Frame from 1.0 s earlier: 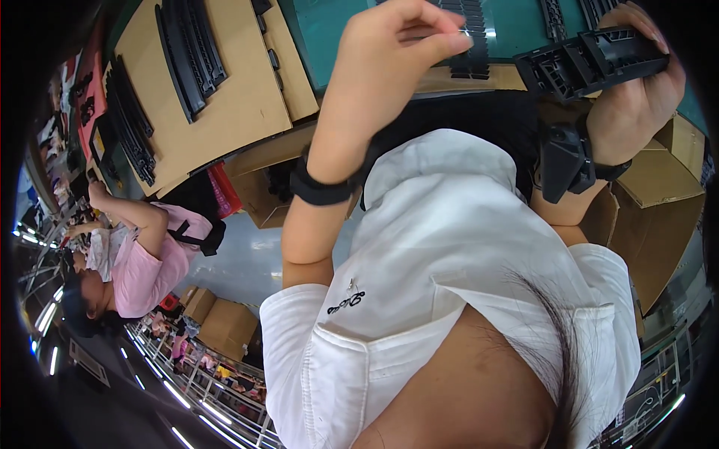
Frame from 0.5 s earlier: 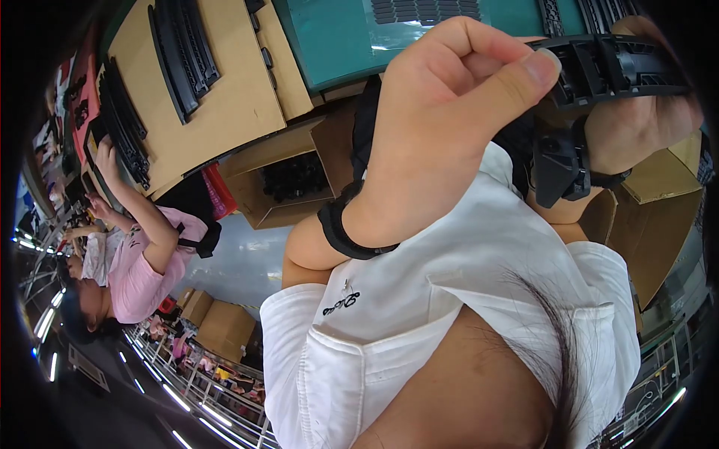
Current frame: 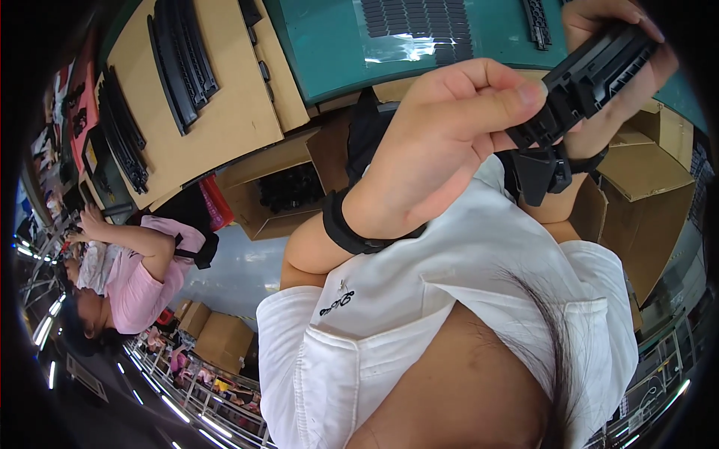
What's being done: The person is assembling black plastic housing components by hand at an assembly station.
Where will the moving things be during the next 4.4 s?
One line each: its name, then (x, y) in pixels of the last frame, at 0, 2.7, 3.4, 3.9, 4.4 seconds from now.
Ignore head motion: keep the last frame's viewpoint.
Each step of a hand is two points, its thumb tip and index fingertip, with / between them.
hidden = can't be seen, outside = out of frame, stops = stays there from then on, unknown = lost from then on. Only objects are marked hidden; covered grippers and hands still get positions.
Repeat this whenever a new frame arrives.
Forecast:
bunch of curved black plastic housings: (590, 81) (579, 54) outside (151, 60) (168, 58)
left hand: (537, 79)/(542, 87) (519, 87)/(472, 30) (461, 54)/(463, 40) (167, 88)/(150, 94) (171, 85)/(149, 89)

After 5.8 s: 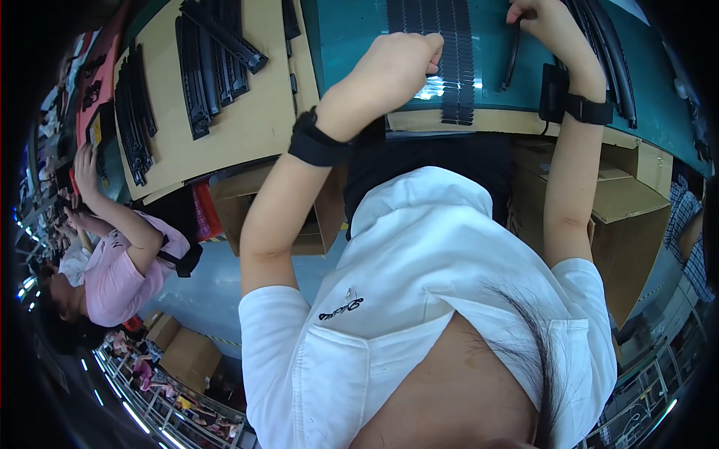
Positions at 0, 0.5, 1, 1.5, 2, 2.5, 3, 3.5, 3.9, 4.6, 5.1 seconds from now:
curved black plastic housing: (515, 39) (495, 16) outside (522, 20) (539, 64) (538, 77) (544, 81) (539, 72) (543, 68) (555, 70) (564, 77)
small black adhesive pad: hidden (452, 71) (447, 57) (442, 43) hidden hidden hidden hidden hidden hidden hidden
left hand: (428, 67)/(429, 65) (447, 84)/(441, 60) (440, 31)/(428, 15) (444, 58)/(430, 46) (465, 103)/(465, 102) (490, 120)/(481, 112) (492, 119)/(481, 113) (497, 110)/(477, 81) (487, 97)/(453, 44) (499, 112)/(501, 100) (496, 98)/(503, 99)
right hand: (526, 27)/(512, 20) outside outside outside (603, 4)/(610, 44) (594, 0)/(606, 45) (599, 4)/(609, 48) (599, 0)/(608, 44) (601, 6)/(608, 46) (605, 19)/(612, 54) (614, 28)/(618, 65)

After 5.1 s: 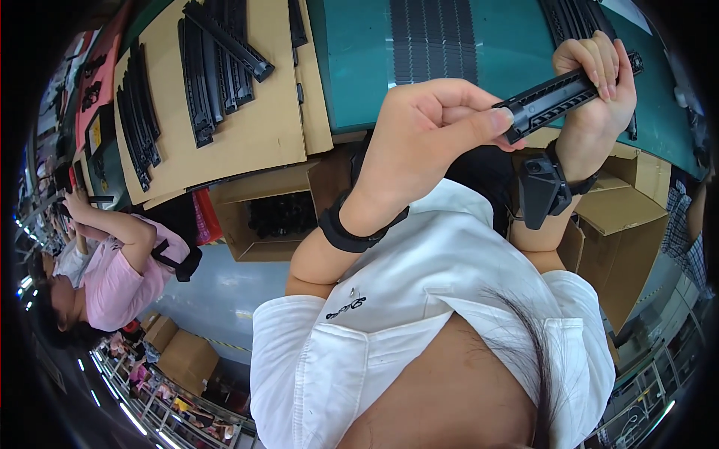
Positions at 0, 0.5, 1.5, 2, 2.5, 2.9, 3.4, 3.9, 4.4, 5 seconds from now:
curved black plastic housing: (567, 94) (556, 92) (199, 42) (213, 62) stops
bunch of curved black plastic housings: (573, 20) (573, 20) (573, 20) (580, 40) outside (393, 95) (414, 105) (433, 110) (442, 92) (475, 61)
left hand: (500, 115)/(506, 114) (466, 116)/(479, 123) (201, 80)/(208, 92) (240, 53)/(231, 57) (370, 24)/(422, 46) (301, 29)/(419, 30) (331, 132)/(411, 52) (393, 101)/(448, 116) (400, 124)/(450, 137) (461, 107)/(440, 99)
right hand: (617, 41)/(621, 78) (607, 36)/(608, 77) (570, 63)/(598, 54) (553, 65)/(580, 47) (531, 60)/(526, 20) (514, 91)/(491, 61) (527, 58)/(506, 37) (533, 56)/(510, 34) (554, 44)/(553, 22) (516, 43)/(503, 33)

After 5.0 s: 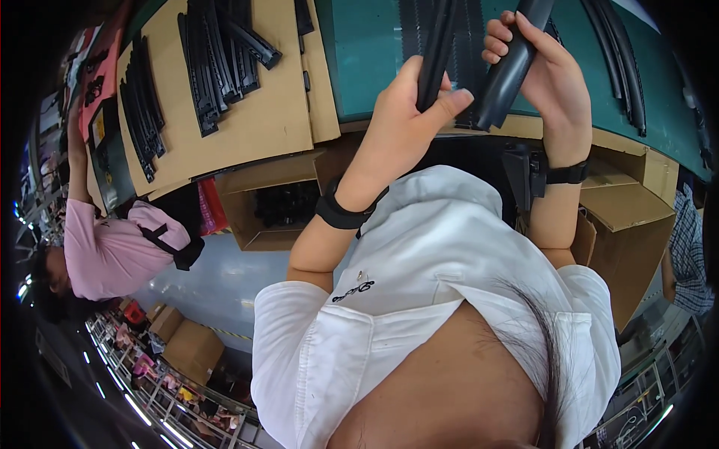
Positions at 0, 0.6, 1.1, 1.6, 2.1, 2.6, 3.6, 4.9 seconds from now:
bunch of curved black plastic housings: (477, 51) (431, 73) (439, 81) (459, 51) (479, 73) (464, 82) (557, 113) (520, 102)
left hand: (467, 97)/(445, 90) (407, 62)/(447, 99) (403, 85)/(451, 113) (461, 115)/(449, 103) (490, 117)/(462, 116) (485, 95)/(471, 98) (483, 124)/(475, 120) (451, 90)/(450, 85)
right hand: (522, 34)/(508, 24) (508, 48)/(494, 22) (516, 67)/(495, 40) outside (507, 3)/outside outside (593, 57)/(584, 57) (542, 48)/(539, 50)

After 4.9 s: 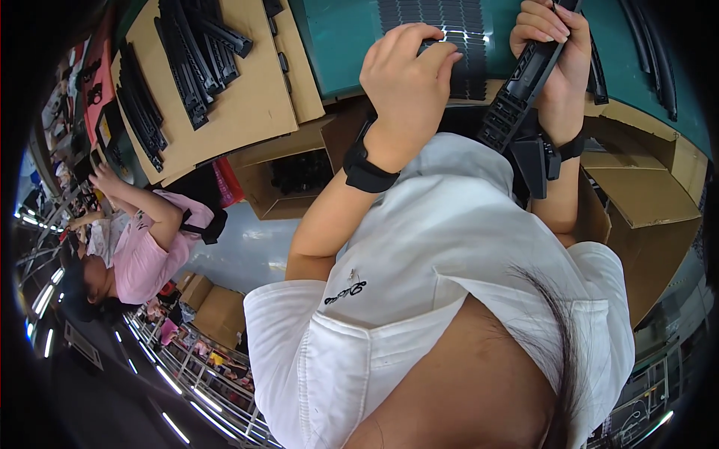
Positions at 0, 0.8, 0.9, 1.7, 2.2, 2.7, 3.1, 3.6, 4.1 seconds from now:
bunch of curved black plastic housings: (532, 67) (544, 88) (546, 95) (559, 108) (555, 115) (557, 111) (564, 89) (554, 98) (562, 102)
left hand: (452, 53)/(449, 48) (444, 49)/(438, 43) (473, 53)/(468, 45) (543, 126)/(530, 71) (548, 134)/(526, 80) (553, 151)/(535, 88) (456, 58)/(448, 33) (447, 62)/(446, 58) (502, 123)/(511, 107)
right hand: (557, 6)/(552, 8) outside/(590, 21) (585, 0)/(594, 23) outside/(601, 23) (607, 6)/(609, 23) (602, 10)/(605, 30) (610, 16)/(618, 46) (603, 11)/(613, 42) (607, 9)/(616, 44)

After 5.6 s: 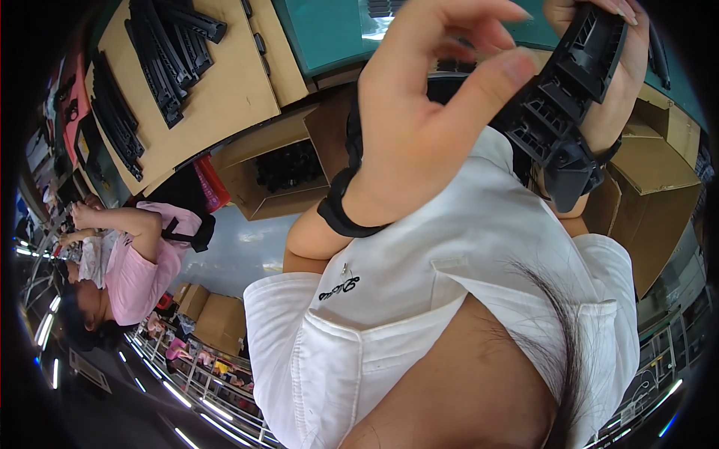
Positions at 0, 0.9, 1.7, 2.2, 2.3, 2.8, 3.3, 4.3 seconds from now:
bunch of curved black plastic housings: (575, 79) (554, 55) (561, 47) (571, 61) (574, 61) (578, 66) stops
left hand: (557, 117)/(534, 41) (511, 82)/(500, 36) (445, 31)/(439, 28) unknown

